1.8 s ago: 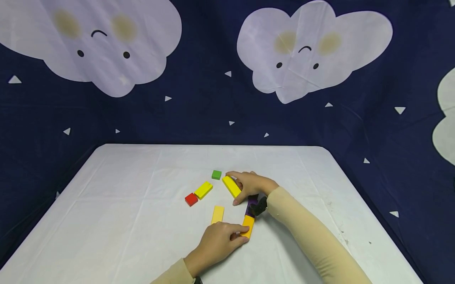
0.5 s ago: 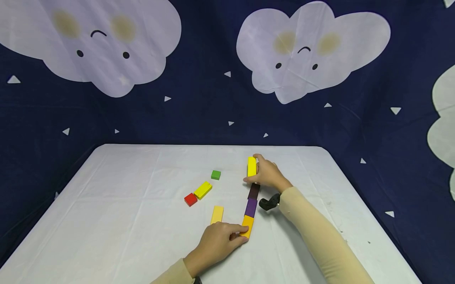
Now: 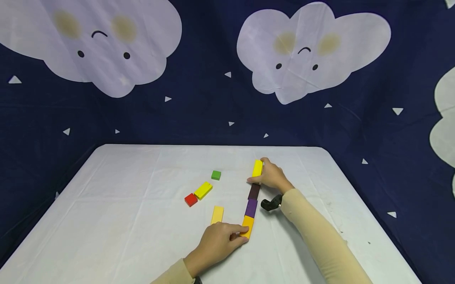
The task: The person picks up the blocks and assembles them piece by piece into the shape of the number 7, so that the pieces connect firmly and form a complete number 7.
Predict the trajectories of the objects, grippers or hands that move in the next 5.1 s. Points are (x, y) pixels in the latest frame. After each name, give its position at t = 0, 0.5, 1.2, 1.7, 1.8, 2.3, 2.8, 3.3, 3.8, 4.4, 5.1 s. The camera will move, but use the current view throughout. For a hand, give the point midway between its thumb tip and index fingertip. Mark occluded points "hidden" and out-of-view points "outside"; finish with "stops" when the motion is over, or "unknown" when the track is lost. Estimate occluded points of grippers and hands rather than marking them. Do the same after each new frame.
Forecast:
long yellow block: (257, 169) (258, 170) (258, 172) (258, 172) (258, 173) (257, 175) (257, 178) stops
long orange block: (248, 227) (248, 227) (248, 227) (248, 227) (248, 227) (248, 230) (248, 234) (248, 238) stops
purple block: (251, 207) (251, 207) (251, 207) (251, 207) (251, 207) (251, 210) (251, 214) (252, 217) stops
left hand: (250, 235) (250, 236) (250, 235) (250, 235) (250, 236) (250, 239) (250, 242) (251, 245) stops
right hand: (255, 169) (256, 170) (257, 171) (256, 173) (256, 174) (255, 176) (255, 178) (255, 181) (256, 180) (253, 174) (229, 172)

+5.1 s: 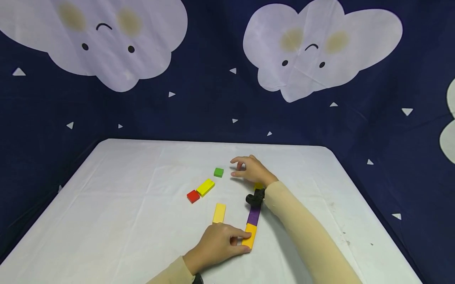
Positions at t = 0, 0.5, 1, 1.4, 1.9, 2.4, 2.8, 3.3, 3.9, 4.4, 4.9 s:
small green block: (218, 172) (218, 172) (220, 172) (231, 169) (249, 164) (259, 164) (263, 164) stops
right hand: (232, 169) (219, 172) (220, 173) (230, 169) (249, 164) (259, 162) (263, 163) (263, 164) (263, 165) (263, 165) (258, 166)

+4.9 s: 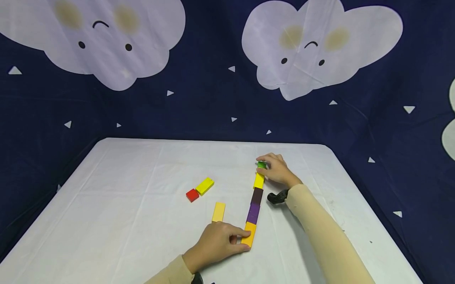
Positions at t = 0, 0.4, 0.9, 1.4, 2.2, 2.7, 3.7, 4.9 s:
long pale yellow block: (218, 212) (218, 212) (218, 212) (218, 212) (219, 205) (219, 204) (220, 204) (237, 170)
right hand: (257, 165) (246, 170) (227, 190) (219, 205) (223, 204) (224, 203) (220, 205) (236, 171)

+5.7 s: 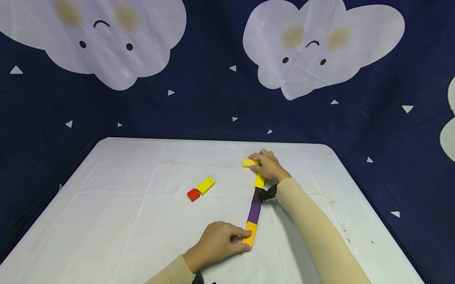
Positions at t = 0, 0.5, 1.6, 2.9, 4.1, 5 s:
long yellow block: (206, 185) (206, 185) (206, 185) (207, 185) (223, 168) (232, 163)
right hand: (250, 163) (251, 163) (217, 176) (204, 186) (219, 169) (229, 163)

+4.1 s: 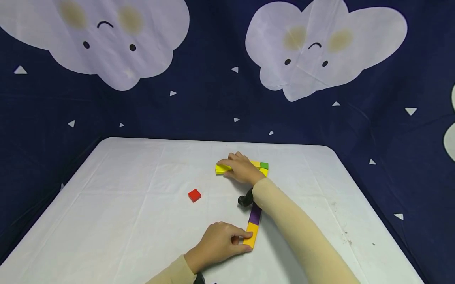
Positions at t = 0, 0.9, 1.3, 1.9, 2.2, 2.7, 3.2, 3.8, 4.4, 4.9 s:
long yellow block: (224, 169) (233, 164) (235, 164) (236, 164) stops
small red block: (195, 195) (195, 195) (195, 195) (195, 195) (195, 195) (195, 195) (195, 195) (195, 195) (195, 195) (203, 181)
right hand: (221, 170) (231, 164) (234, 163) (238, 164) (240, 164) (239, 163) (212, 172) (194, 191) (192, 195) (199, 180)

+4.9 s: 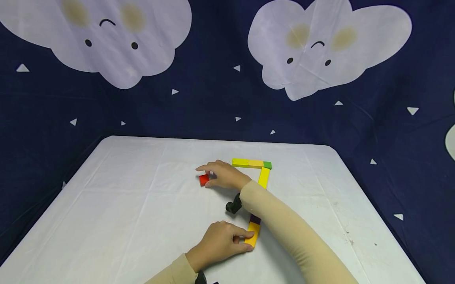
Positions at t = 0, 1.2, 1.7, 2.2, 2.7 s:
small red block: (204, 180) (224, 164) (226, 162) (227, 162) hidden
right hand: (201, 179) (222, 165) (224, 164) (225, 162) unknown

